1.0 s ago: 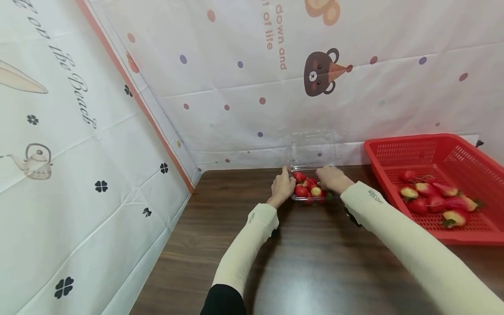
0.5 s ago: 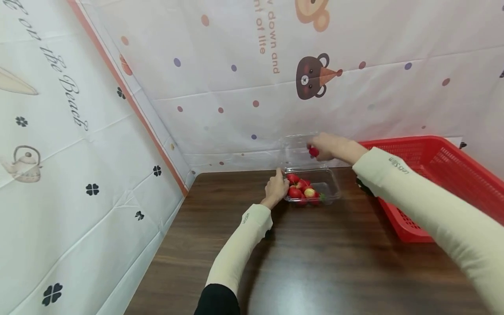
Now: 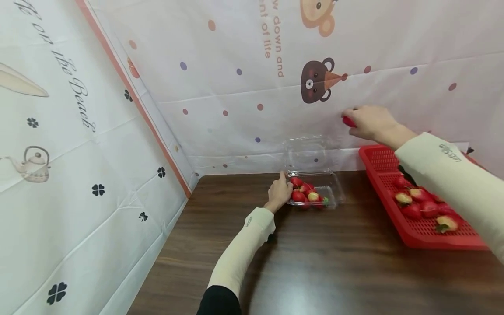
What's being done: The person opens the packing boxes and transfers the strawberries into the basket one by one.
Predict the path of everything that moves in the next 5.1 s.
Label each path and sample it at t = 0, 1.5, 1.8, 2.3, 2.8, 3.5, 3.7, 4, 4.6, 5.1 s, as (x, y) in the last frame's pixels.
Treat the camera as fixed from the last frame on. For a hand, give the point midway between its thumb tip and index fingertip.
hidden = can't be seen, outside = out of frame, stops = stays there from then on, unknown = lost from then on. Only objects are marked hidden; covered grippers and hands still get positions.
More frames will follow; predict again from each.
long red strawberry with pale end: (349, 121) hidden hidden hidden hidden (440, 192) stops

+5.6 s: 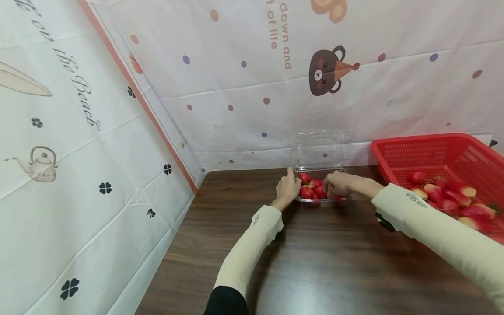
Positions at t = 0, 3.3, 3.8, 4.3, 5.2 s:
right hand: (332, 195) (395, 145) (340, 180) (338, 193) (337, 192)

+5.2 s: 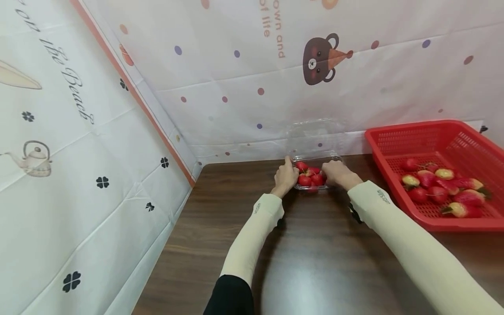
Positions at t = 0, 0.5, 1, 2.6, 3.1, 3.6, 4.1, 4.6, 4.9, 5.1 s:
small red strawberry: (324, 174) (328, 164) (366, 122) hidden hidden hidden hidden (434, 167) stops
right hand: (332, 181) (331, 170) (371, 124) unknown

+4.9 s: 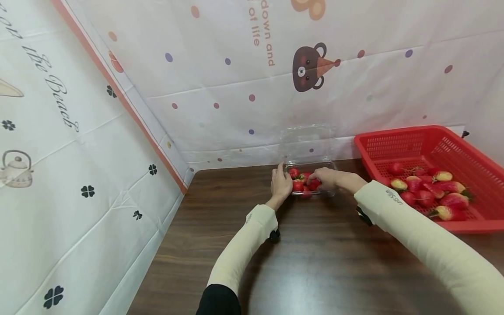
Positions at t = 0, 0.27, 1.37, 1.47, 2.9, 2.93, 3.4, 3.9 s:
round red strawberry: (313, 184) (315, 181) (323, 168) (325, 159) (425, 122) (425, 123) (425, 146) (426, 174)

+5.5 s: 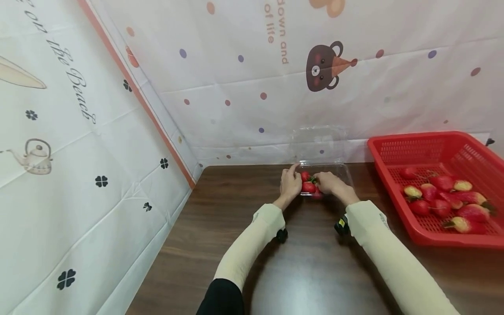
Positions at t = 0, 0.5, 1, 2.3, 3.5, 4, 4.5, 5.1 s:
long red strawberry with green leaves: (317, 181) (317, 177) (327, 150) hidden hidden hidden (462, 194) (462, 194)
plump red strawberry with green leaves: (308, 186) (308, 186) (308, 186) (308, 186) (308, 186) (308, 186) (308, 186) (316, 178)
right hand: (319, 182) (322, 179) (332, 153) unknown

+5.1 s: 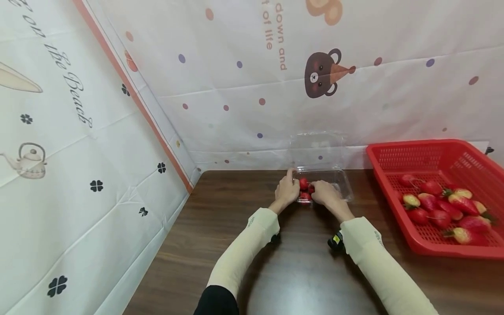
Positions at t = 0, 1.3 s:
plump red strawberry with green leaves: (312, 188) (319, 174)
right hand: (316, 194) (319, 174)

